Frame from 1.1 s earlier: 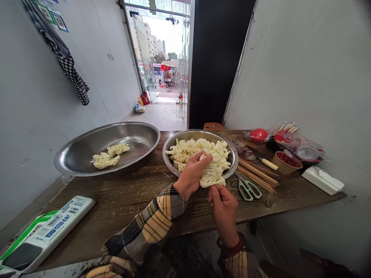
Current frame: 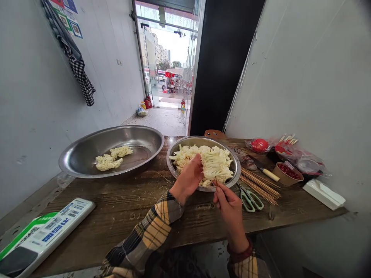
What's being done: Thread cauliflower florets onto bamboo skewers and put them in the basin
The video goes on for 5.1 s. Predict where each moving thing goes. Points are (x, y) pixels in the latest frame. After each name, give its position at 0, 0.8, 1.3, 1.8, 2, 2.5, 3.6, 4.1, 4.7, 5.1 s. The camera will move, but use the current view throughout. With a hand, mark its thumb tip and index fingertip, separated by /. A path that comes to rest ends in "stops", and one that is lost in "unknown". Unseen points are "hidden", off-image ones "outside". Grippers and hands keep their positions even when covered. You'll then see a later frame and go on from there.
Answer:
bamboo skewer loaded with cauliflower: (214, 165) (210, 170) (206, 168) (205, 170) (205, 171) (197, 172) (113, 167) (111, 173) (112, 166) (112, 166)
left hand: (200, 153)/(209, 154) (209, 164)/(209, 159) (203, 158)/(204, 155) (203, 158)/(200, 159) (204, 160)/(200, 161) (194, 158)/(193, 161) (176, 209)/(179, 212) unknown
right hand: (217, 187)/(212, 181) (208, 184)/(205, 194) (207, 185)/(203, 191) (207, 186)/(203, 191) (207, 187)/(205, 196) (205, 191)/(204, 183) (124, 162)/(124, 166) (129, 168)/(121, 170) (131, 157)/(126, 155) (259, 157)/(255, 154)

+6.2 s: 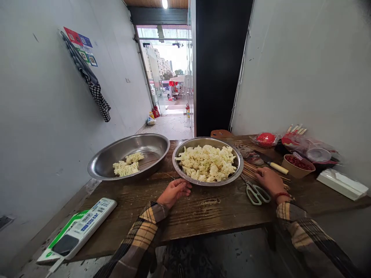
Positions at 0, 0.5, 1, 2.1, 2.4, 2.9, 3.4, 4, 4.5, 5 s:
bamboo skewer: (259, 175) (266, 156) (210, 166) (200, 173) (198, 172) stops
cauliflower floret: hidden hidden hidden (185, 160) (189, 158) stops
left hand: (187, 184)/(189, 185) (183, 181)/(184, 184) (176, 156)/(176, 154) (186, 158)/(186, 158) (188, 161)/(188, 160) (187, 161)/(185, 160) (185, 161)/(183, 162) (187, 164)/(187, 164) (189, 164)/(189, 164) (186, 161)/(187, 170)
right hand: (257, 175)/(256, 177) (268, 164)/(267, 164) (212, 168)/(211, 168) (202, 179)/(197, 175) (199, 177)/(196, 170) (198, 179)/(194, 172) (198, 180)/(193, 173) (199, 179)/(194, 172) (200, 178)/(196, 172) (198, 180)/(194, 173)

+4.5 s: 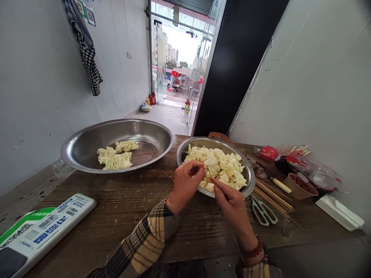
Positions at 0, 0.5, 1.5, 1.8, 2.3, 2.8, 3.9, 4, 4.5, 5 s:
bamboo skewer: (213, 180) (211, 181) (213, 184) (213, 182) (232, 172) (228, 174) (219, 182) (218, 183) stops
cauliflower floret: (210, 162) (208, 163) (213, 169) (214, 169) (236, 168) (231, 169) (221, 177) (220, 178) stops
left hand: (206, 169)/(204, 169) (204, 164)/(201, 176) (208, 168)/(205, 180) (209, 167)/(206, 182) (205, 165)/(210, 167) (207, 179)/(205, 180) (205, 157)/(202, 161) (205, 159)/(205, 161) (205, 164)/(207, 163) (203, 162)/(203, 162)
right hand: (216, 189)/(209, 179) (213, 190)/(207, 181) (214, 189)/(209, 184) (215, 188)/(209, 181) (233, 181)/(227, 184) (230, 179)/(223, 178) (223, 187)/(225, 200) (221, 188)/(223, 201) (221, 187)/(224, 201) (222, 190)/(226, 203)

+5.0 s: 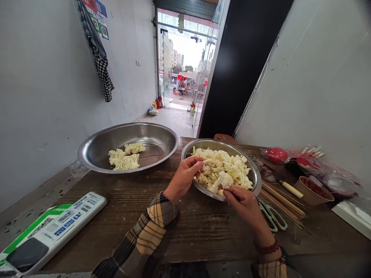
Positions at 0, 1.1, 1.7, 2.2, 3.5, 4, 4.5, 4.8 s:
bamboo skewer: (220, 185) (220, 185) (223, 186) (222, 184) (229, 174) (230, 174) (225, 175) (224, 176)
cauliflower floret: (203, 164) (204, 163) (213, 172) (219, 174) hidden hidden hidden hidden
left hand: (206, 163)/(206, 163) (206, 164)/(202, 165) (213, 173)/(212, 174) (218, 173)/(218, 175) (201, 177)/(200, 176) (199, 163)/(205, 161) (199, 158)/(203, 156) (200, 166)/(205, 162)
right hand: (225, 191)/(230, 205) (224, 191)/(228, 204) (227, 190)/(230, 205) (224, 190)/(226, 202) (232, 183)/(233, 197) (233, 184)/(233, 196) (228, 185)/(231, 199) (227, 185)/(230, 199)

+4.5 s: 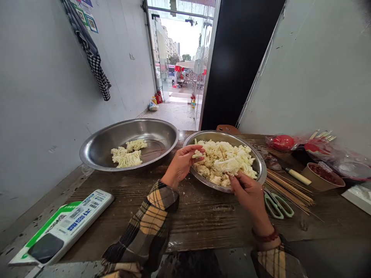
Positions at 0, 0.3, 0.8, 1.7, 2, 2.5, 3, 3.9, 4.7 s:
bamboo skewer: (227, 167) (225, 167) (223, 171) (220, 176) (220, 175) (220, 175) (222, 175) (226, 169) (228, 167)
cauliflower floret: (198, 154) (201, 158) (200, 155) (200, 156) (203, 154) (203, 156) (206, 160) hidden hidden
left hand: (198, 151)/(202, 148) (200, 159)/(205, 154) (201, 150)/(204, 147) (204, 154)/(198, 153) (206, 156)/(202, 152) (206, 157)/(203, 155) (208, 159)/(208, 157) (208, 169)/(210, 171) (207, 164)/(208, 164)
right hand: (230, 176)/(234, 190) (229, 177)/(232, 190) (227, 179)/(231, 192) (225, 183)/(232, 196) (225, 183)/(232, 195) (225, 182)/(232, 195) (226, 182)/(234, 195) (229, 178)/(233, 193) (231, 178)/(234, 191)

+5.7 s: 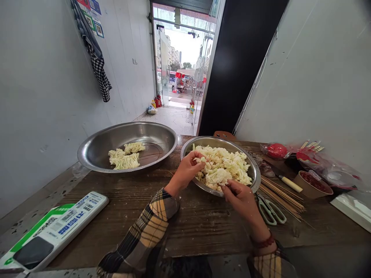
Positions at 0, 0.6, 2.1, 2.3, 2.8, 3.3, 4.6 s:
cauliflower floret: (201, 161) (204, 161) (204, 157) (207, 160) (210, 160) (214, 160) (217, 161)
left hand: (207, 164)/(204, 159) (204, 161)/(203, 159) (205, 160)/(202, 156) (206, 159)/(207, 168) (207, 158)/(209, 163) (211, 159)/(209, 163) (216, 160)/(216, 159)
right hand: (223, 186)/(228, 198) (224, 186)/(229, 201) (225, 186)/(230, 199) (224, 186)/(230, 200) (224, 187)/(230, 201) (226, 185)/(231, 200) (224, 181)/(218, 185)

